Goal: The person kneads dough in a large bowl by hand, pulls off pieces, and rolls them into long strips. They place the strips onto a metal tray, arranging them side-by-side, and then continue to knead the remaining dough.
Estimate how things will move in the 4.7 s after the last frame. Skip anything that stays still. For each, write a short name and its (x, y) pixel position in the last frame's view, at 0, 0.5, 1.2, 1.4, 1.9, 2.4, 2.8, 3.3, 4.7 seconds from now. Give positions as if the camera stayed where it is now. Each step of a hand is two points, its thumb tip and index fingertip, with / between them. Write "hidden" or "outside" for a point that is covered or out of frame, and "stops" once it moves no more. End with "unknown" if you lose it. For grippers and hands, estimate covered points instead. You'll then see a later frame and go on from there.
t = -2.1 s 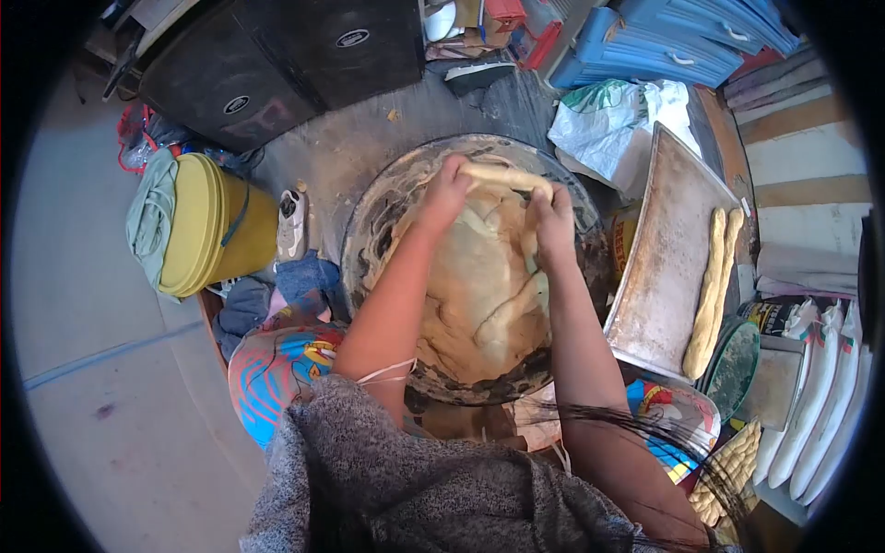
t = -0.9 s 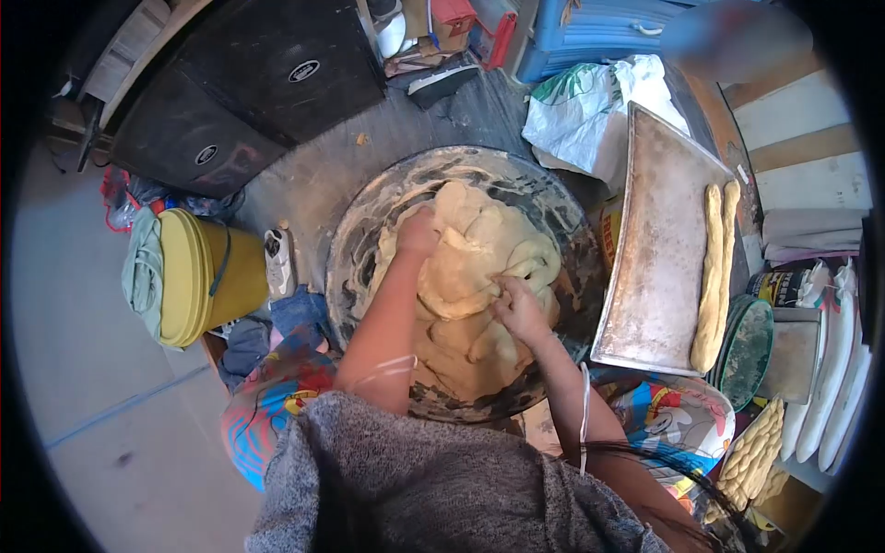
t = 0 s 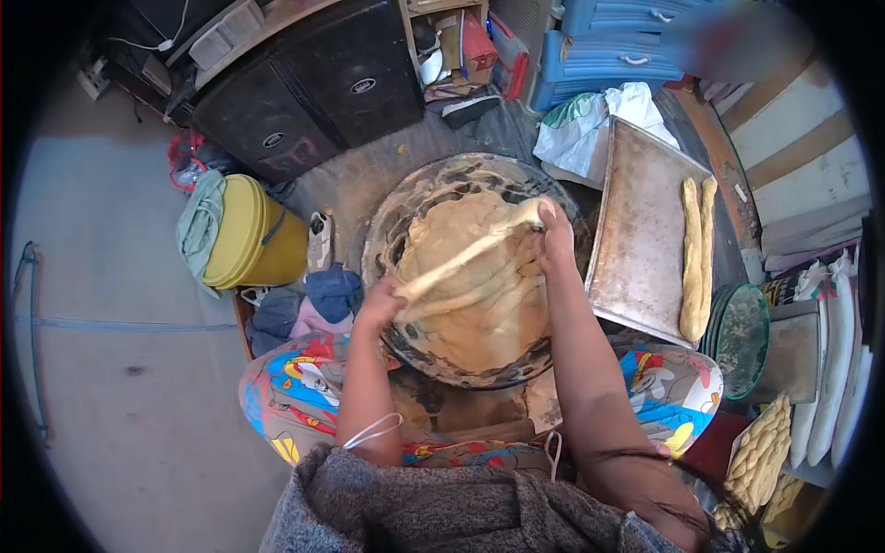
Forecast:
long dough strip: (477, 249) (464, 274) (490, 279) (460, 223) (346, 312) (210, 250) (406, 421) (204, 333) outside
left hand: (405, 305)/(403, 293) (427, 272)/(409, 267) (489, 280)/(485, 234) (461, 239)/(465, 210) (246, 251)/(299, 242) unknown
right hand: (542, 205)/(537, 198) (483, 270)/(487, 249) (488, 264)/(485, 248) (477, 211)/(485, 171) (435, 290)/(431, 279) (458, 336)/(456, 313) (415, 442)/(400, 371) (466, 343)/(460, 328) (716, 184)/(712, 163)

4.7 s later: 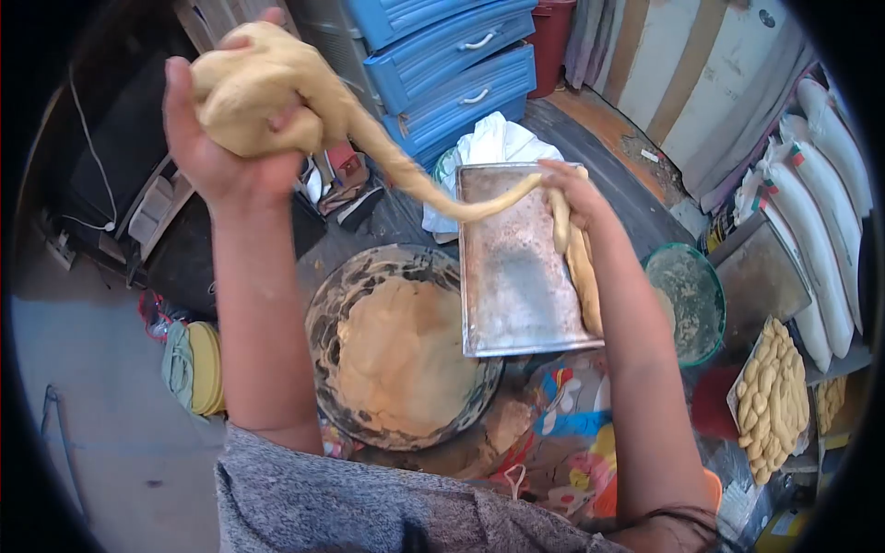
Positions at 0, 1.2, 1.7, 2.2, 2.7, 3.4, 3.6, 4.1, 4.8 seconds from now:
long dough strip: (304, 104) (515, 314) (517, 315) (521, 314) (536, 318) (540, 325) (543, 314) (524, 321) (546, 275)
left hand: (164, 80)/(245, 39) (516, 350)/(524, 337) (520, 345)/(526, 340) (520, 345)/(527, 337) (538, 360)/(544, 350) (546, 373)/(552, 362) (553, 368)/(555, 362) (509, 307)/(504, 309) (523, 189)/(494, 196)
right hand: (543, 182)/(537, 164) (539, 205)/(540, 167) (557, 183)/(574, 162) (535, 179)/(533, 154) (551, 168)/(550, 164) (544, 178)/(545, 163) (524, 247)/(515, 239) (573, 356)/(563, 338) (567, 307)/(566, 293)

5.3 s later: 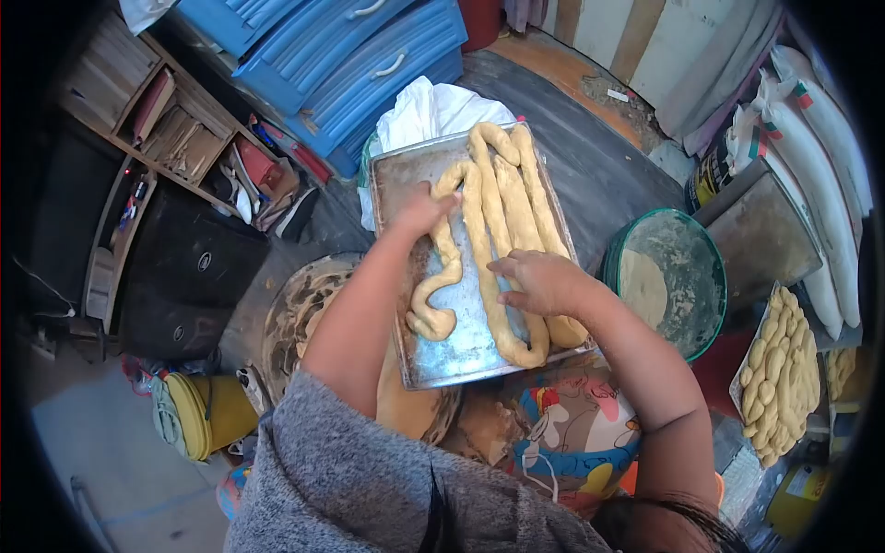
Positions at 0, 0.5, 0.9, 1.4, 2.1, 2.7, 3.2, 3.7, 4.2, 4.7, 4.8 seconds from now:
long dough strip: (484, 263) (482, 260) (480, 253) (486, 251) (488, 245) (501, 239) stops
large mass of dough: (401, 404) (401, 404) (401, 404) (401, 404) (401, 404) (401, 404) (342, 371) (326, 375) (337, 370) stops
left hand: (450, 199)/(431, 186) (442, 157)/(422, 151) (497, 322)/(469, 281) (451, 155)/(420, 152) (460, 221)/(457, 210) (416, 359)/(386, 326) (325, 384)/(326, 381) (282, 368)/(292, 366) (321, 377)/(323, 378) (317, 382)/(318, 381) (316, 383)/(319, 382)
right hand: (506, 299)/(499, 268) (506, 283)/(497, 249) (528, 257)/(525, 222) (551, 187)/(578, 166) (521, 149)/(535, 136) (472, 258)/(472, 206) (341, 400)/(332, 379) (328, 376)/(335, 369) (294, 351)/(299, 342) (309, 373)/(305, 359) (306, 371)/(300, 356)

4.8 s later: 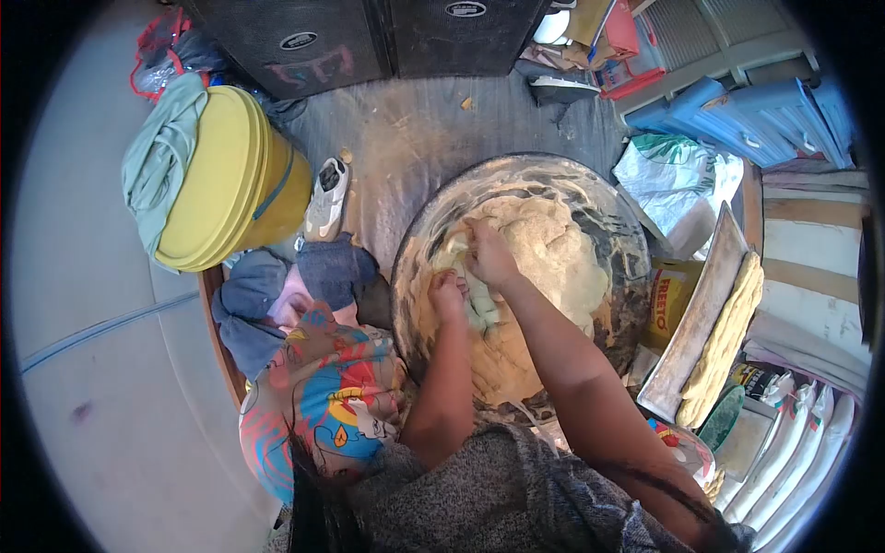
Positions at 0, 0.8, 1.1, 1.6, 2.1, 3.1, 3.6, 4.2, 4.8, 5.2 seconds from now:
long dough strip: hidden hidden hidden hidden hidden (504, 363) (504, 384) (515, 384) (530, 303) (514, 275)
large mass of dough: (523, 290) (522, 303) (523, 310) (517, 301) (515, 297) (536, 306) stops
left hand: (452, 271)/(455, 271) (499, 287)/(473, 268) (465, 299)/(464, 277) (476, 297)/(474, 276) (467, 282)/(464, 257) (507, 430)/(499, 416) (515, 352)/(500, 349) (523, 325)/(505, 324) (536, 312)/(528, 306) (538, 280)/(522, 256)
right hand: (468, 256)/(470, 230) (522, 404)/(517, 394) (515, 360)/(496, 342) (509, 275)/(499, 258) (505, 240)/(509, 221) (506, 355)/(507, 331) (528, 411)/(521, 396) (545, 440)/(532, 428) (527, 315)/(537, 292) (555, 268)/(552, 250)

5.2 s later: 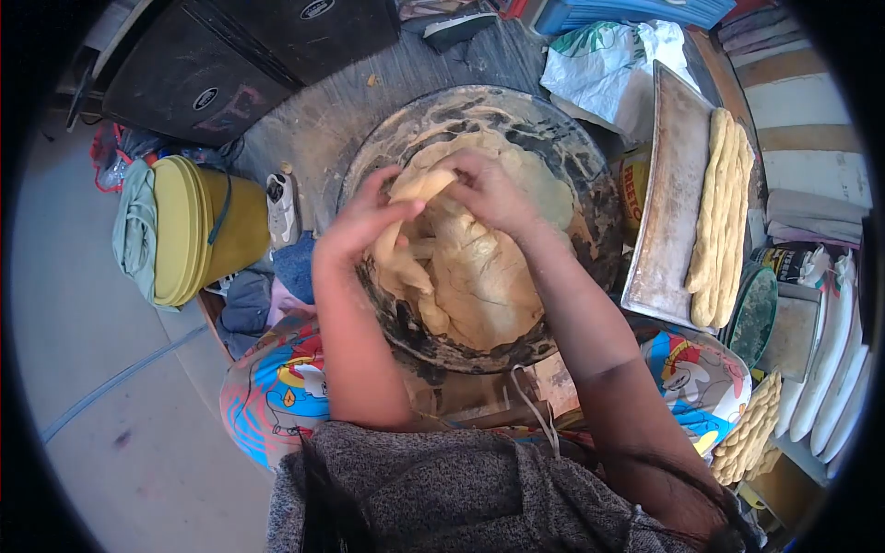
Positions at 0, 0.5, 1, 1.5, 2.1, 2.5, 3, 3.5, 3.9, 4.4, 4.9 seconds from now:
long dough strip: (408, 207) (439, 217) (363, 185) (522, 280) (503, 280) (507, 279) (512, 319) (510, 317) (519, 303) (667, 405) (589, 448)
left hand: (421, 202)/(414, 188) (440, 239)/(423, 215) (353, 187)/(349, 166) (515, 312)/(509, 296) (490, 284)/(474, 245) (482, 311)/(459, 290) (491, 357)/(482, 322) (477, 334)/(490, 319) (514, 296)/(494, 261) (727, 461)/(729, 409) (545, 508)/(545, 446)
right hand: (452, 186)/(445, 171) (459, 219)/(448, 200) (397, 200)/(383, 169) (544, 297)/(563, 271) (527, 275)/(540, 243) (552, 266)/(549, 241) (535, 306)/(517, 289) (531, 319)/(523, 305) (495, 326)/(488, 287) (625, 393)/(637, 290) (593, 493)/(583, 444)

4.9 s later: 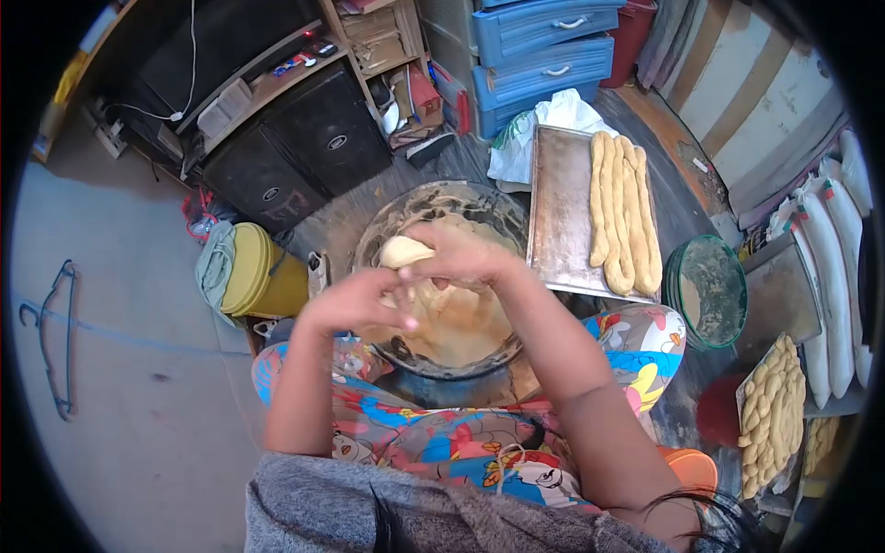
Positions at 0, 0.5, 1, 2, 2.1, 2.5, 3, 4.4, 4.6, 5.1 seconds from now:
long dough strip: (404, 260) (245, 137) (511, 125) (582, 192) (577, 194) (582, 200) (585, 204) (582, 212) stops
large mass of dough: (449, 304) (449, 304) (449, 304) (449, 304) (449, 304) (449, 304) (449, 304) (446, 285) stops
left hand: (406, 331)/(408, 296) (151, 57)/(197, 23) (577, 68)/(553, 43) (588, 139)/(583, 147) (577, 152)/(563, 150) (589, 159)/(570, 144) (589, 203)/(575, 191) (420, 286)/(422, 282) (442, 292)/(440, 284) (419, 246)/(418, 240)
right hand: (405, 277)/(402, 260) (420, 374)/(418, 347) (613, 291)/(604, 279) (594, 286)/(598, 271) (593, 284)/(598, 270) (596, 278)/(596, 258) (596, 276)/(596, 256) (449, 297)/(444, 285) (438, 282)/(439, 281) (443, 278)/(443, 260)

